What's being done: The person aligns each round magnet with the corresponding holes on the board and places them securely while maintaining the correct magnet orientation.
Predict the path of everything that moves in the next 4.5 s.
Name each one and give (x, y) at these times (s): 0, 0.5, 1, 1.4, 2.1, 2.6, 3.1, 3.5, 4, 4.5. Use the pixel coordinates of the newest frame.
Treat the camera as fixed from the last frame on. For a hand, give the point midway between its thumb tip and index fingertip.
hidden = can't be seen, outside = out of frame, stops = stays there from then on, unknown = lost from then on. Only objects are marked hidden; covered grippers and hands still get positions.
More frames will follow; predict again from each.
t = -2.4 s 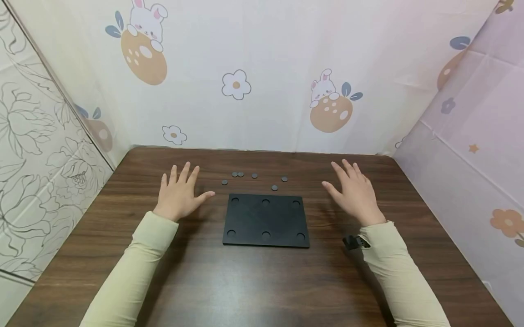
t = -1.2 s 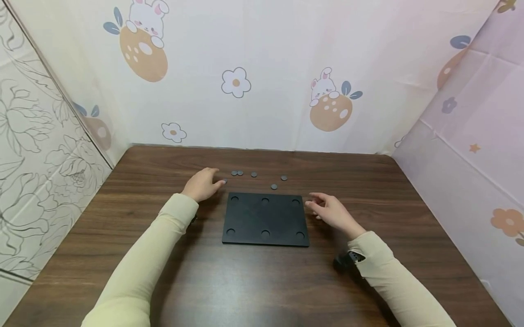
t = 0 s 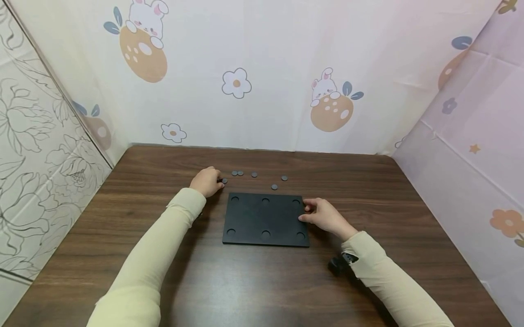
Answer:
round gray magnet: (224, 181) (224, 180) (224, 182) (224, 184) (223, 187) (231, 194) (235, 199) stops
left hand: (230, 184) (231, 183) (230, 184) (230, 186) (230, 188) (238, 196) (241, 201) stops

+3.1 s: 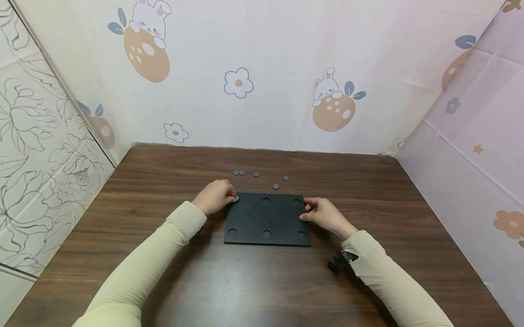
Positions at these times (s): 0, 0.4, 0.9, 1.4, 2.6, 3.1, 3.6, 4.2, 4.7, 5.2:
left hand: (243, 200) (243, 201) (243, 201) (243, 202) (248, 185) (245, 174) stops

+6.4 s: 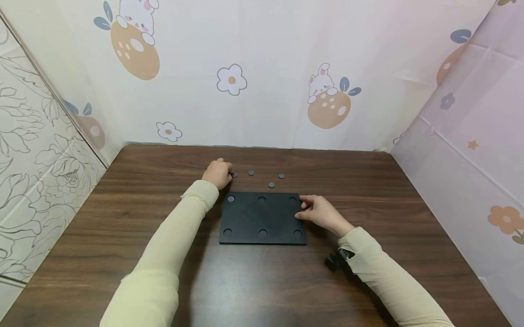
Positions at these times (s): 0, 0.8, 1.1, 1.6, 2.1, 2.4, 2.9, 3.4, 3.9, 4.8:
round gray magnet: hidden hidden hidden (225, 173) (223, 175) (224, 180) (225, 185) (227, 195) (227, 203) (229, 225)
left hand: (238, 174) (237, 175) (237, 174) (233, 173) (232, 176) (233, 180) (234, 187) (235, 197) (236, 205) (237, 227)

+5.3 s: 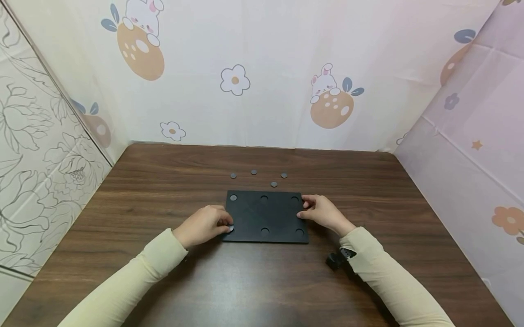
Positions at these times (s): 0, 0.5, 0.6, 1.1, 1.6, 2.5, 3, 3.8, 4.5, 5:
left hand: (239, 231) (238, 232) (239, 232) (239, 233) (239, 233) (240, 232) (240, 209) (245, 178) (243, 170) (240, 175)

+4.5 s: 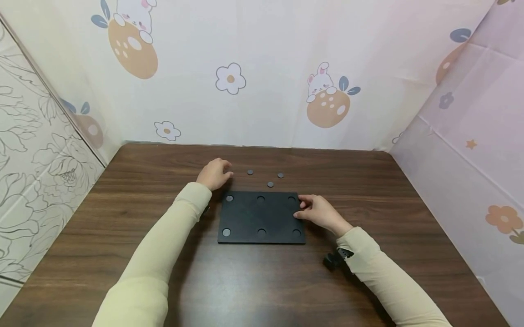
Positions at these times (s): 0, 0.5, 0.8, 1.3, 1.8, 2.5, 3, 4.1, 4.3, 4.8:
round gray magnet: (229, 176) (229, 176) (229, 176) (230, 178) (230, 178) (233, 179) (239, 182) (259, 192) (261, 195) (261, 198)
left hand: (239, 170) (236, 175) (236, 176) (237, 178) (237, 179) (241, 179) (247, 182) (266, 193) (268, 196) (269, 199)

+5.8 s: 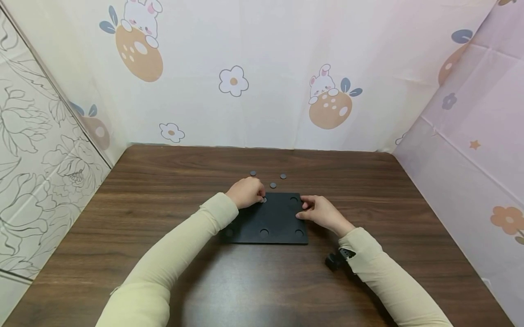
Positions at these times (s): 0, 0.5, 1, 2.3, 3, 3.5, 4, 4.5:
left hand: (271, 201) (272, 201) (272, 195) (259, 172) (262, 175) (261, 176) (259, 177) (261, 181)

